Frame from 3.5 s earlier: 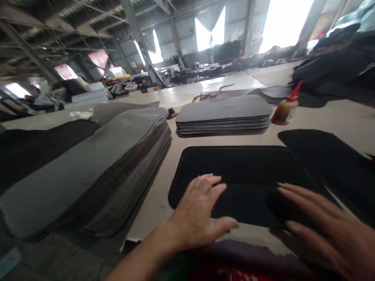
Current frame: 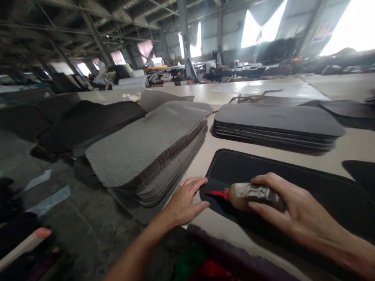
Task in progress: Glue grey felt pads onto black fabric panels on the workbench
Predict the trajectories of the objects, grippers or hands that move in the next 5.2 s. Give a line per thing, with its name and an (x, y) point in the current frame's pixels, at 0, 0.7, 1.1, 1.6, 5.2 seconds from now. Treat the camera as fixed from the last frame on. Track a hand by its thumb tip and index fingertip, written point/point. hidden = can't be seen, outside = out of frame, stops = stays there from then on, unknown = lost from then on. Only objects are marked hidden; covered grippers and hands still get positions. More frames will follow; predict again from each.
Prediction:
glue bottle with red nozzle: (252, 196) (235, 192) (238, 191) (238, 186) outside
right hand: (253, 199)/(251, 188) (243, 194)/(238, 190) (244, 191)/(240, 186) (240, 188)/(244, 185) outside

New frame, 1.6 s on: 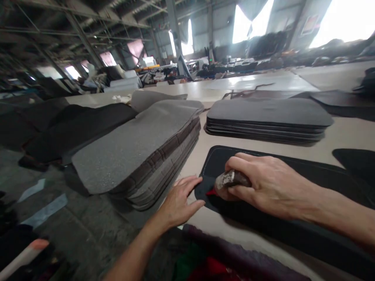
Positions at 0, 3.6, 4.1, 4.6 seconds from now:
glue bottle with red nozzle: (229, 183) outside hidden hidden
right hand: (232, 184)/(235, 181) (366, 115)/outside unknown

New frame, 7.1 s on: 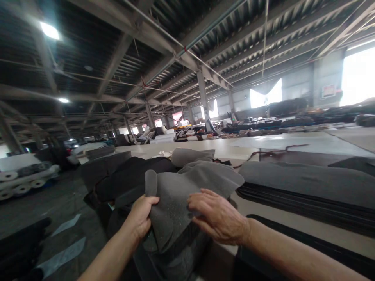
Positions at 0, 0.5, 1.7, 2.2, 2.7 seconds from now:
grey felt pad: (186, 191) (192, 197) (195, 204) (246, 205) outside
left hand: (162, 201)/(162, 193) (167, 200)/(165, 191) (154, 194)/(160, 196) unknown
right hand: (198, 215)/(194, 208) (231, 173)/(235, 171) unknown

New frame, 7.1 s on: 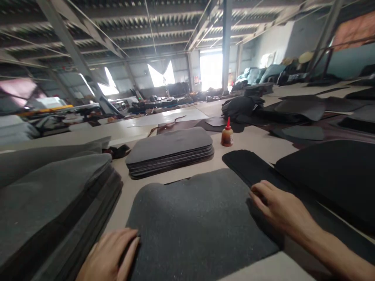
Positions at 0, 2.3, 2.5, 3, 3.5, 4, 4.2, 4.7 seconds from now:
left hand: (135, 247)/(137, 234) (161, 243)/(164, 230) stops
right hand: (249, 195)/(250, 198) (217, 230)/(207, 207) (223, 180)/(217, 177) (223, 172)/(222, 170) (220, 170)/(222, 170) (219, 171)/(225, 170) (221, 170)/(226, 169) (223, 168)/(225, 168)

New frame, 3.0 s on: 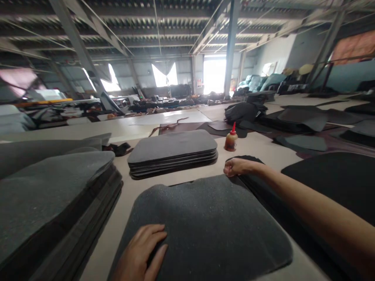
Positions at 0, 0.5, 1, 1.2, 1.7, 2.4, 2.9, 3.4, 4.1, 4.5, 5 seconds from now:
grey felt pad: (206, 226) (207, 225) (207, 226) (206, 226) (204, 226) (195, 228) (200, 229) (203, 229) (206, 227) stops
left hand: (163, 246)/(168, 235) (164, 245)/(168, 235) (164, 246)/(168, 236) (164, 246)/(168, 234) (164, 246)/(167, 235) (167, 246)/(169, 236) (167, 247)/(170, 236) (164, 248)/(169, 237) (163, 249)/(170, 239) (169, 241)/(174, 230) (181, 214)/(176, 196)
right hand: (229, 176)/(227, 175) (224, 175)/(227, 174) (224, 175)/(230, 175) (226, 175)/(232, 174) (228, 173)/(230, 173) (249, 202)/(237, 205) (259, 216)/(252, 217) (234, 217)/(233, 190) (208, 209)/(206, 188) (199, 213)/(198, 193) (199, 214)/(198, 191)

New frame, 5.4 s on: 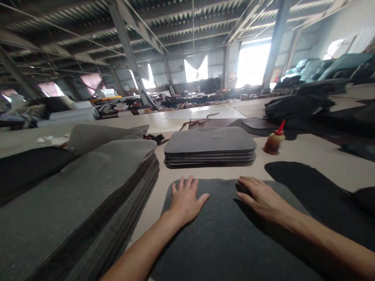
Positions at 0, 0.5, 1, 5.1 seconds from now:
left hand: (208, 194)/(199, 180) (220, 188)/(221, 177) (220, 188)/(223, 178) unknown
right hand: (238, 192)/(236, 182) (231, 181)/(229, 180) (234, 181)/(229, 181) unknown

